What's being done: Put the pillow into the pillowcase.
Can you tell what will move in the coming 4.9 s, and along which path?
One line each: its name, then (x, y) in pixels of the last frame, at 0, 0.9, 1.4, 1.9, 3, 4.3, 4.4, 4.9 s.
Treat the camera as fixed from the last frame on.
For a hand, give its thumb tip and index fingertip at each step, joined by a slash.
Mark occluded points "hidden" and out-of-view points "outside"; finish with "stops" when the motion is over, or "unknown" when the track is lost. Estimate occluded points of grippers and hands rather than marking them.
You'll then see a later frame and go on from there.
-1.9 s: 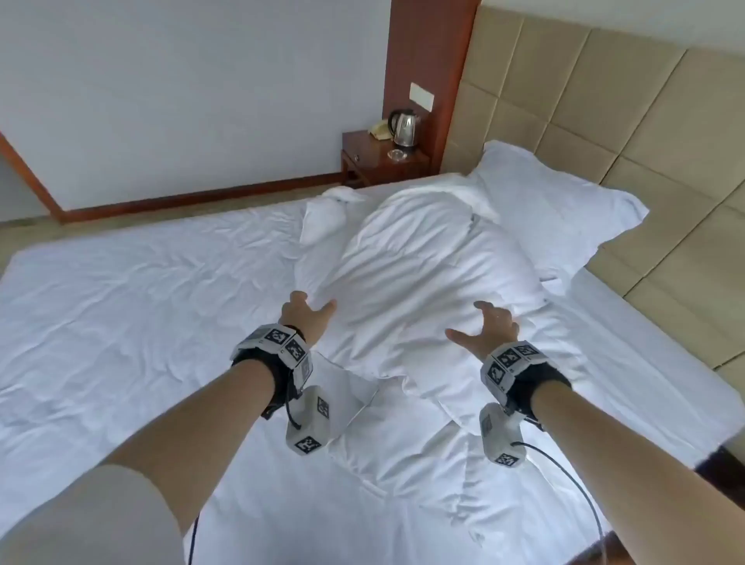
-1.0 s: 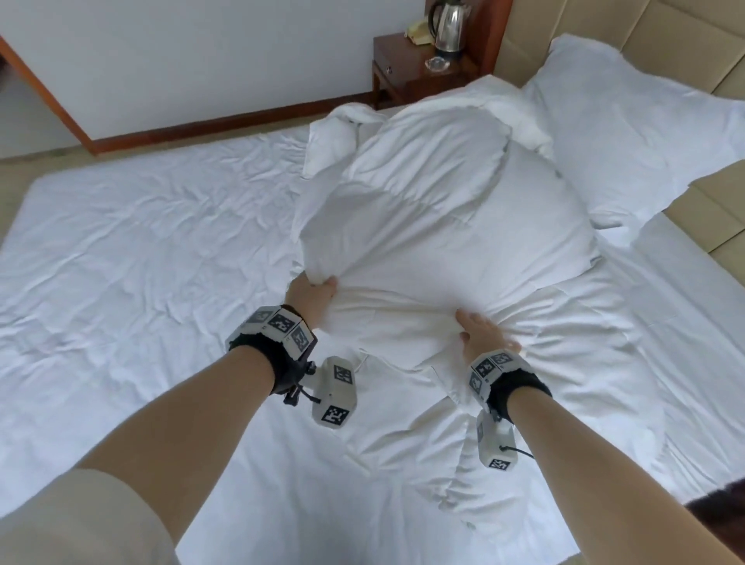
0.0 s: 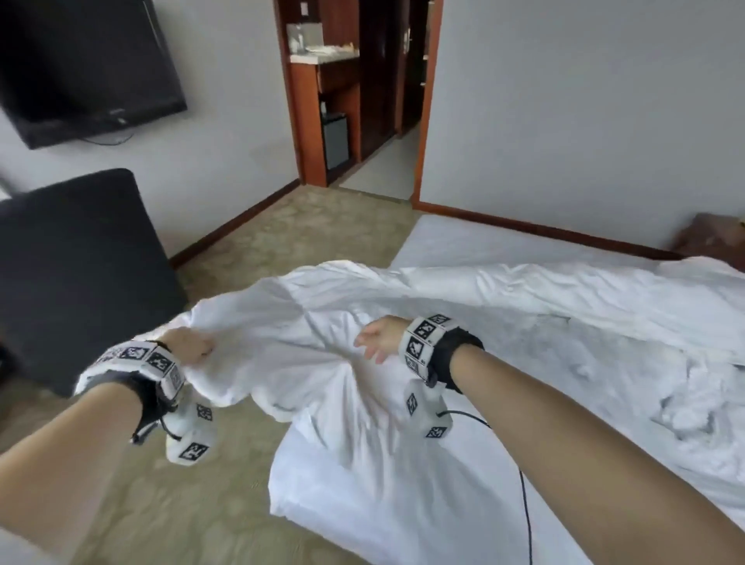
white quilt: (477, 332) (585, 434) (585, 434) (585, 434) (549, 364) (576, 299) (572, 265) (531, 266)
left hand: (208, 348)/(196, 349) (235, 209)/(235, 219) (324, 186)/(327, 192) (465, 203)/(463, 206) (521, 230)/(522, 235) (526, 225)/(550, 223) (522, 219)/(561, 213) (519, 207)/(528, 210)
right hand: (358, 340)/(360, 344) (300, 213)/(310, 221) (387, 226)/(399, 238) (516, 259)/(536, 282) (481, 229)/(481, 235) (556, 228)/(565, 240) (548, 201)/(552, 207) (553, 257)/(533, 262)

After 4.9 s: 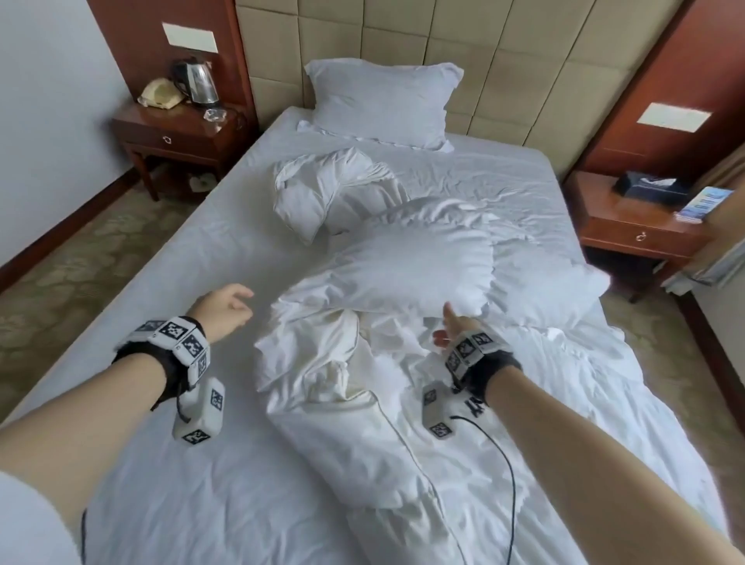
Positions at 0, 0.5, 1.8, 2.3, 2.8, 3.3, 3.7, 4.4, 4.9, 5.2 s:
white quilt: (448, 332) (459, 327) (200, 313) outside outside outside outside (381, 438) stops
left hand: (251, 311)/(255, 298) (368, 308)/(361, 263) (123, 285)/(105, 254) outside outside outside outside outside outside outside
right hand: (439, 298)/(425, 325) (500, 295)/(484, 317) (11, 209)/outside (18, 303)/(88, 261) outside outside outside outside outside outside

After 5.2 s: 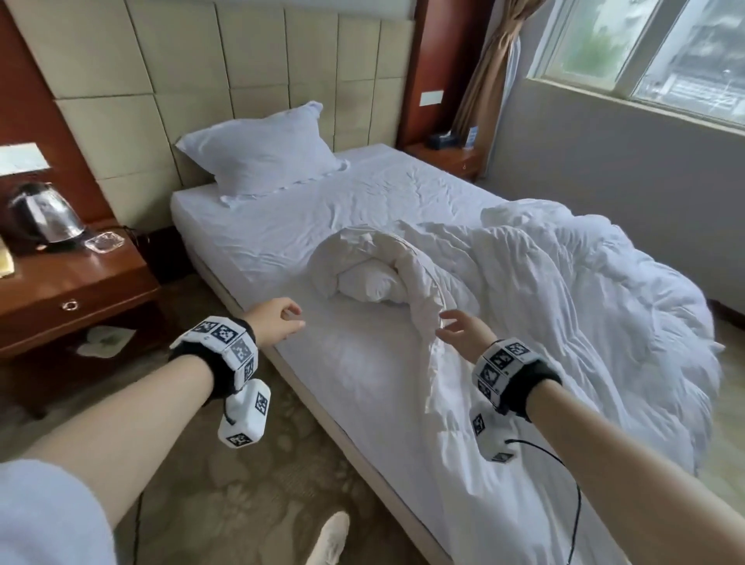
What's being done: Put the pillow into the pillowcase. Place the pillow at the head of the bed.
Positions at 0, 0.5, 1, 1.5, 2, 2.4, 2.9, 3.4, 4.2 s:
white quilt: (547, 326) (547, 326) (420, 220) (410, 163) (337, 99) (339, 145) (335, 173) (322, 184) (271, 152)
left hand: (304, 322)/(299, 315) (283, 209)/(282, 207) (290, 212)/(293, 213) (341, 185)/(343, 171) (285, 68)/(288, 76) (225, 98)/(224, 102) (258, 156)/(256, 158) (250, 170)/(250, 173) (197, 134)/(196, 132)
right hand: (432, 330)/(436, 317) (351, 223)/(364, 207) (339, 248)/(340, 231) (360, 136)/(356, 134) (308, 76)/(298, 76) (244, 83)/(239, 88) (285, 167)/(287, 176) (270, 197)/(286, 202) (220, 146)/(227, 155)

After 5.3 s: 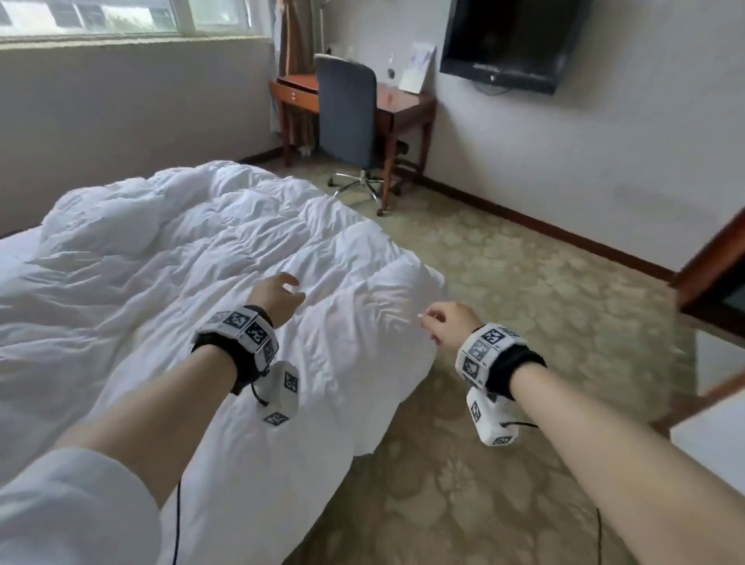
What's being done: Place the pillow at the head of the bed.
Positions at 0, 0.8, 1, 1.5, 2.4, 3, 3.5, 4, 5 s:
white quilt: (198, 297) (198, 297) (198, 297) (198, 297) (351, 167) (157, 384) stops
left hand: (303, 293)/(299, 285) (462, 191)/(455, 192) (425, 202)/(418, 206) (407, 275)/(390, 291) (429, 211)/(424, 216) (396, 149)/(391, 155) (313, 103)/(310, 107) (234, 92)/(233, 95) (106, 127)/(106, 130)
right hand: (418, 316)/(422, 329) (535, 206)/(537, 213) (488, 191)/(490, 198) (396, 230)/(400, 235) (371, 179)/(370, 182) (361, 117)/(367, 115) (310, 86)/(316, 85) (246, 65)/(250, 66) (68, 86)/(77, 87)

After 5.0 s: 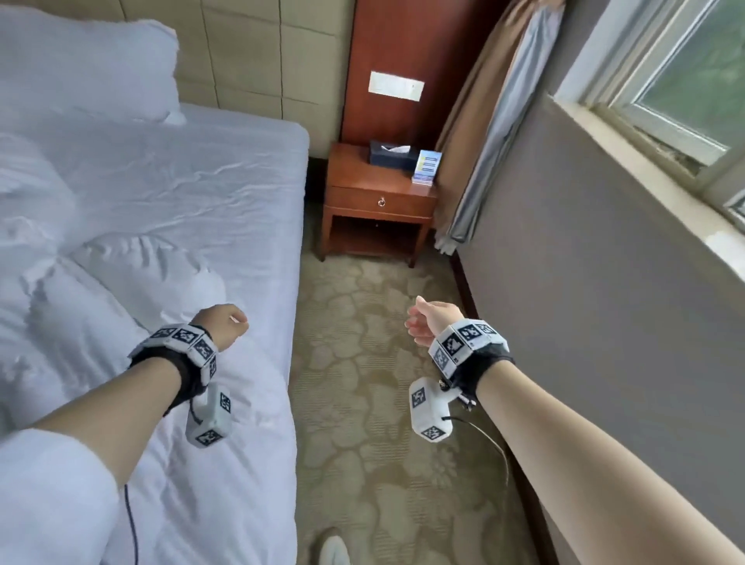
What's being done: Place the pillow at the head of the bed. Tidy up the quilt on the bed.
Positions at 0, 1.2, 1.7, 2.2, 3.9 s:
white quilt: (93, 338) outside outside (126, 20) (171, 33)
left hand: (247, 327)/(248, 327) (134, 245)/(127, 260) (149, 209)/(147, 215) (182, 3)/(175, 18) (212, 63)/(206, 71)
right hand: (417, 299)/(410, 315) (137, 209)/(152, 223) (135, 194)/(142, 209) outside outside

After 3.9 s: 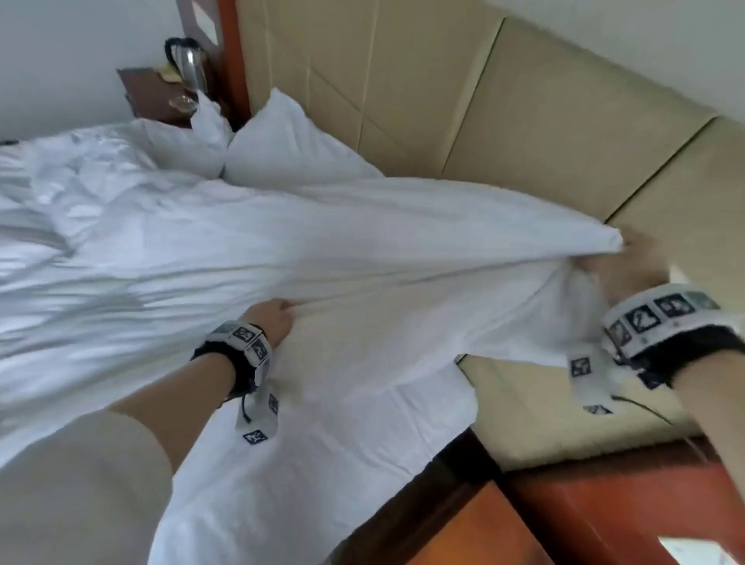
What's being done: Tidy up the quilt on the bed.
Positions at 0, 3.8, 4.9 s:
white quilt: (221, 256) hidden (201, 294)

